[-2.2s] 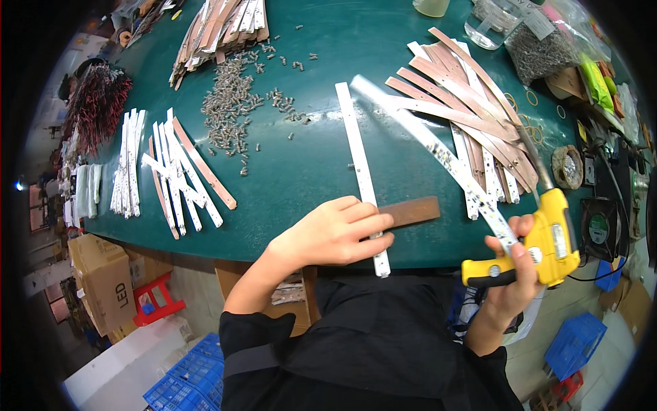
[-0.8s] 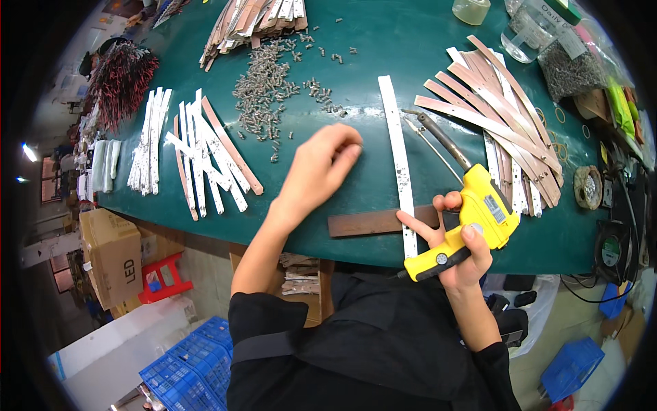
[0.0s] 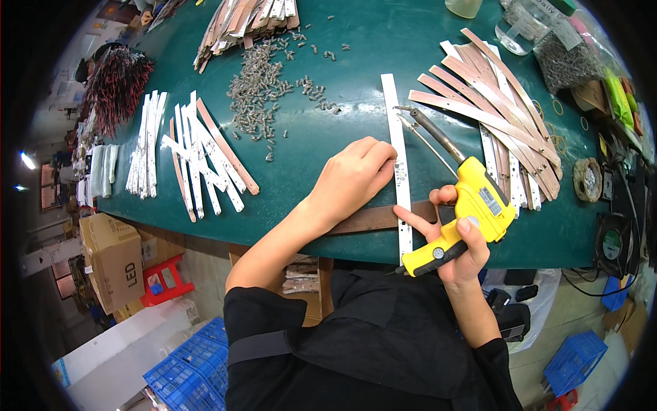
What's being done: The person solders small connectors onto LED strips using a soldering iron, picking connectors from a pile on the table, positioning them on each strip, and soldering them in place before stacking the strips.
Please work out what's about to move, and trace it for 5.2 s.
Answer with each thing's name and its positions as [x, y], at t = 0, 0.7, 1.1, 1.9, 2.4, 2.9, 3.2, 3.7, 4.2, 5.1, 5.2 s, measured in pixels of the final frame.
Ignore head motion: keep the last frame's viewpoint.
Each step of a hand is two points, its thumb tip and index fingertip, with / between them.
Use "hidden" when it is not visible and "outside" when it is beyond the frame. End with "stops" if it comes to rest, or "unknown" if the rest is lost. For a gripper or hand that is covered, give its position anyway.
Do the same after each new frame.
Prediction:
yellow soldering gun: [479, 200] [479, 199] [479, 198] [481, 199] [509, 233] [482, 198] [485, 199] [493, 207] [489, 195] stops
white LED strip: [400, 164] [402, 166] [402, 167] [404, 167] [403, 172] [403, 174] [404, 167] [400, 166] [404, 178] stops
left hand: [388, 162]/[391, 156] [386, 163]/[390, 157] [387, 163]/[389, 156] [386, 164]/[390, 159] [389, 164]/[393, 154] [390, 168]/[394, 160] [388, 166]/[388, 157] [391, 164]/[391, 153] [395, 175]/[397, 166] stops

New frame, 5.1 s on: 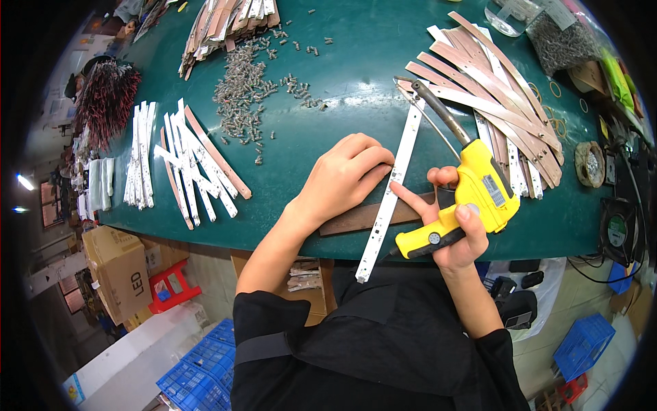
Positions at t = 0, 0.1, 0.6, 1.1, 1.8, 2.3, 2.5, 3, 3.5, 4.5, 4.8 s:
white LED strip: [397, 178] [398, 178] [400, 177] [399, 178] [403, 177] [403, 179] [399, 183] [390, 190] stops
left hand: [382, 167]/[388, 158] [383, 168]/[390, 159] [390, 175]/[394, 165] [388, 171]/[397, 163] [391, 171]/[398, 163] [389, 173]/[395, 166] [384, 175]/[387, 165] [375, 184]/[379, 173] [378, 181]/[387, 174] [374, 181]/[374, 176] [375, 182]/[372, 173]

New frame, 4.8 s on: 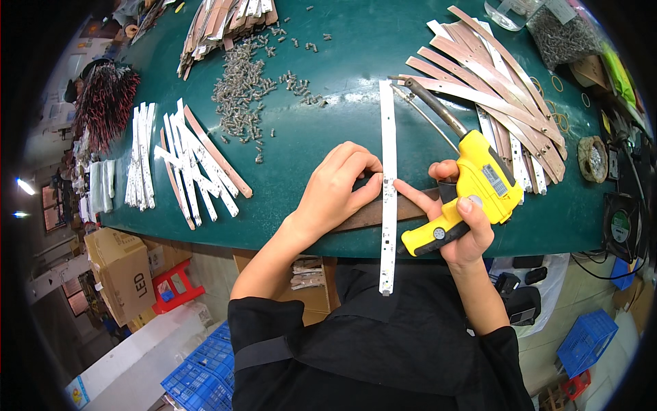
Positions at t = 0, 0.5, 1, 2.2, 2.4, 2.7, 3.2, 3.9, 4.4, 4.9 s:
yellow soldering gun: [486, 176] [485, 176] [484, 175] [492, 186] [546, 201] [489, 239] [485, 251] [466, 278] [491, 245] [502, 240]
white LED strip: [390, 185] [391, 186] [390, 188] [394, 188] [377, 155] [363, 146] [360, 144] [344, 160] [371, 134] [382, 129]
small metal connector: [381, 174] [380, 175] [380, 177] hidden hidden hidden hidden hidden [382, 164] [394, 164]
left hand: [377, 179]/[373, 170] [378, 181]/[381, 172] [372, 182]/[373, 173] [386, 179]/[380, 167] [371, 161]/[362, 145] [367, 169]/[349, 145] [375, 183]/[364, 146] [371, 197]/[363, 148] [395, 194]/[358, 175] [397, 181]/[376, 158]
right hand: [462, 207]/[455, 149] [462, 207]/[455, 149] [461, 206]/[454, 148] [469, 214]/[464, 155] [516, 235]/[529, 160] [426, 270]/[511, 201] [441, 262]/[503, 222] [444, 265]/[483, 263] [444, 259]/[507, 215] [450, 255]/[522, 201]

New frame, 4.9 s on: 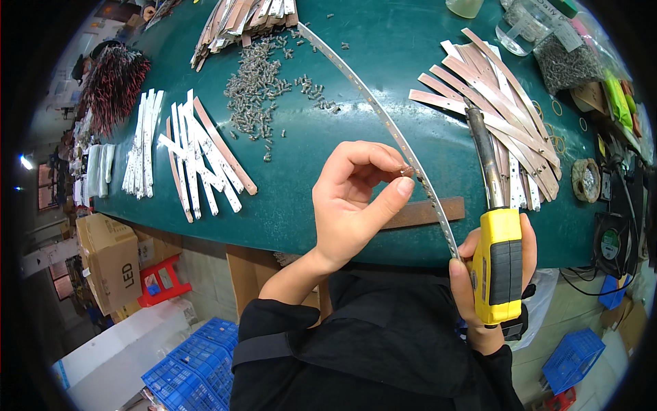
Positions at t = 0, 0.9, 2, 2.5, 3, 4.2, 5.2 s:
yellow soldering gun: [499, 248] [501, 241] [497, 244] [493, 235] [517, 244] [483, 248] [552, 160]
white LED strip: [397, 139] [391, 140] [384, 145] [398, 146] [392, 186] hidden [397, 188]
small metal connector: [407, 172] [402, 178] hidden [396, 177] [383, 178] hidden [386, 179]
left hand: [408, 187]/[390, 164] [390, 182]/[379, 172] [392, 185]/[395, 165] [388, 179]/[384, 151] [383, 182]/[382, 172] unknown
right hand: [449, 261]/[520, 213] [453, 263]/[521, 204] [448, 266]/[517, 202] [445, 267]/[499, 192] [488, 274]/[521, 199] [464, 284]/[480, 207] [551, 179]/[566, 132]

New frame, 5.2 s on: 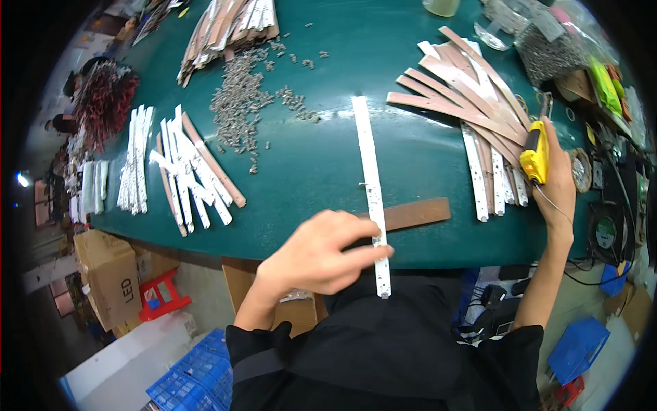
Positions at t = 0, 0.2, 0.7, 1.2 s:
yellow soldering gun: [535, 149] [542, 153] [459, 202] [481, 187]
white LED strip: [374, 193] [367, 190] [200, 151] [193, 157]
white LED strip: [467, 115] [465, 103] [386, 133] [368, 165]
left hand: [356, 247]/[380, 238] [363, 261]/[383, 256] [220, 192]/[229, 175] [230, 187]/[229, 174]
right hand: [536, 168]/[547, 119] [537, 173]/[552, 125] [444, 221]/[476, 172] [446, 227]/[461, 153]

